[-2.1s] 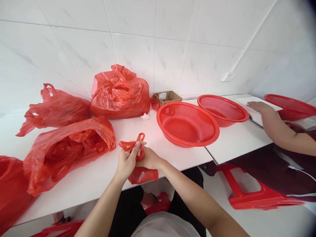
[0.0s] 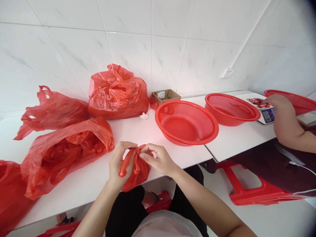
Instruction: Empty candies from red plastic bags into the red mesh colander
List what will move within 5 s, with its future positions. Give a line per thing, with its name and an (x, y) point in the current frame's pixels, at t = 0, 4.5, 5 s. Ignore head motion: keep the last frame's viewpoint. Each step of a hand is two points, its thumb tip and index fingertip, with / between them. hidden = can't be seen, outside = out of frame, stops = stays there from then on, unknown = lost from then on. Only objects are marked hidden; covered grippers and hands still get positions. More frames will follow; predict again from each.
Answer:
left hand: (133, 152)/(136, 147) (78, 136)/(71, 142) unknown
right hand: (141, 156)/(140, 156) (147, 160)/(143, 157) (97, 175)/(96, 152)

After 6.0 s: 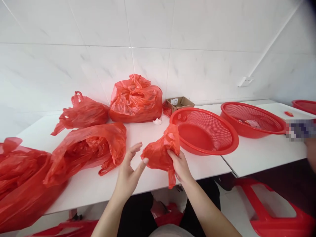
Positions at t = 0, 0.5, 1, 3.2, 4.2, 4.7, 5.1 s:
small red plastic bag: (162, 153) (159, 163) (174, 172) (161, 188) (151, 181) (145, 178) (156, 174)
red mesh colander: (253, 120) (253, 120) (253, 120) (201, 130) stops
left hand: (147, 159)/(143, 146) (132, 156)/(133, 155) (143, 168)/(138, 154) (151, 174)/(149, 174) unknown
right hand: (166, 149)/(163, 148) (183, 152)/(180, 149) (193, 157)/(187, 159) (217, 156)/(220, 146) (186, 172)/(181, 160) (157, 180)/(153, 172) (176, 176)/(161, 160)

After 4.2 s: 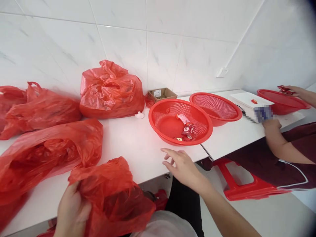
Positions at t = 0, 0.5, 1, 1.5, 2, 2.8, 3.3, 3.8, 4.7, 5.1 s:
small red plastic bag: (128, 179) (123, 177) (136, 170) (143, 163) (153, 179) (152, 172) (153, 164) (151, 170) (147, 167) (148, 167)
dark red candy packet with white emblem: (186, 130) (186, 130) (186, 130) (186, 130) (183, 132) (179, 134) (167, 127) (142, 163) (148, 153) (148, 153)
red candy packet with round white label: hidden hidden hidden hidden hidden hidden hidden hidden (175, 124) (156, 144)
right hand: (165, 164)/(160, 152) (137, 176)/(134, 168) (156, 169)/(141, 155) (169, 175)/(152, 170) (189, 134)/(182, 128) (180, 140)/(177, 133) (159, 134)/(164, 129) (145, 167)/(144, 162) (176, 127)/(175, 126) (157, 135)/(151, 136)

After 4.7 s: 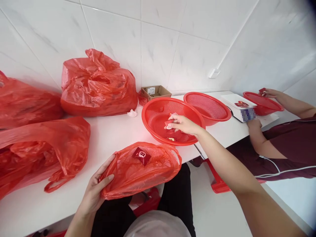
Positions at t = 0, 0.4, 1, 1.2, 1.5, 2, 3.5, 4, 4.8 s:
red candy packet with round white label: (169, 124) (150, 145) (140, 164) (140, 164) (140, 164) (140, 164) hidden hidden hidden
dark red and gold candy packet: (172, 139) (171, 138) (170, 138) (167, 125) (153, 131) (125, 173) stops
pink candy packet: (176, 117) (176, 117) (176, 117) (176, 117) (176, 117) (176, 117) (173, 120) (158, 123) (129, 159)
right hand: (171, 127)/(170, 126) (152, 137)/(146, 138) (174, 142)/(172, 139) (168, 130)/(168, 128) (156, 129)/(156, 132) (155, 127)/(150, 124) (175, 128)/(170, 122) (164, 126)/(157, 119) (175, 135)/(177, 132)

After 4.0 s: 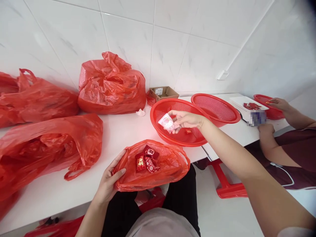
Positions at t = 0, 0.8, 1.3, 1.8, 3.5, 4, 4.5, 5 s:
small red plastic bag: (152, 167) (151, 166) (152, 167) (151, 167) (160, 166) (165, 173) (176, 173) (158, 198)
pink candy packet: (167, 122) (139, 155) (139, 155) (139, 155) hidden hidden hidden hidden
small orange and gold candy: (188, 132) (187, 131) (160, 139) (155, 156) hidden hidden hidden hidden
left hand: (126, 167)/(123, 150) (125, 166)/(121, 150) (125, 167)/(122, 150) (124, 166)/(121, 149) (70, 140)/(79, 141) (147, 208)/(138, 186) (188, 231)/(189, 202) (121, 150)/(117, 115)
right hand: (174, 126)/(167, 119) (182, 135)/(184, 133) (159, 129)/(162, 133) (170, 119)/(170, 118) (202, 117)/(201, 109) (194, 119)/(193, 114) (195, 120)/(193, 115) (211, 107)/(211, 99)

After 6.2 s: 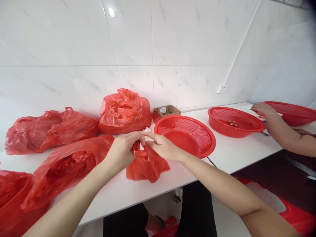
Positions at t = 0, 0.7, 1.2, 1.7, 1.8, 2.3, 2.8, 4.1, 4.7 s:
small red plastic bag: (147, 165) (146, 157) (147, 176) (145, 175) (145, 175) (144, 178) (144, 179) (142, 183) (137, 177)
left hand: (136, 148)/(144, 148) (117, 163)/(126, 165) (142, 151)/(143, 147) (141, 172)/(138, 154) (143, 171)/(139, 153) (136, 180)/(133, 165) (146, 176)/(146, 162) (133, 182)/(134, 172) (131, 162)/(131, 157)
right hand: (147, 141)/(138, 136) (159, 127)/(161, 133) (148, 144)/(148, 138) (156, 169)/(157, 151) (158, 168)/(156, 150) (164, 165)/(160, 153) (152, 172)/(152, 158) (135, 150)/(135, 149) (123, 148)/(119, 151)

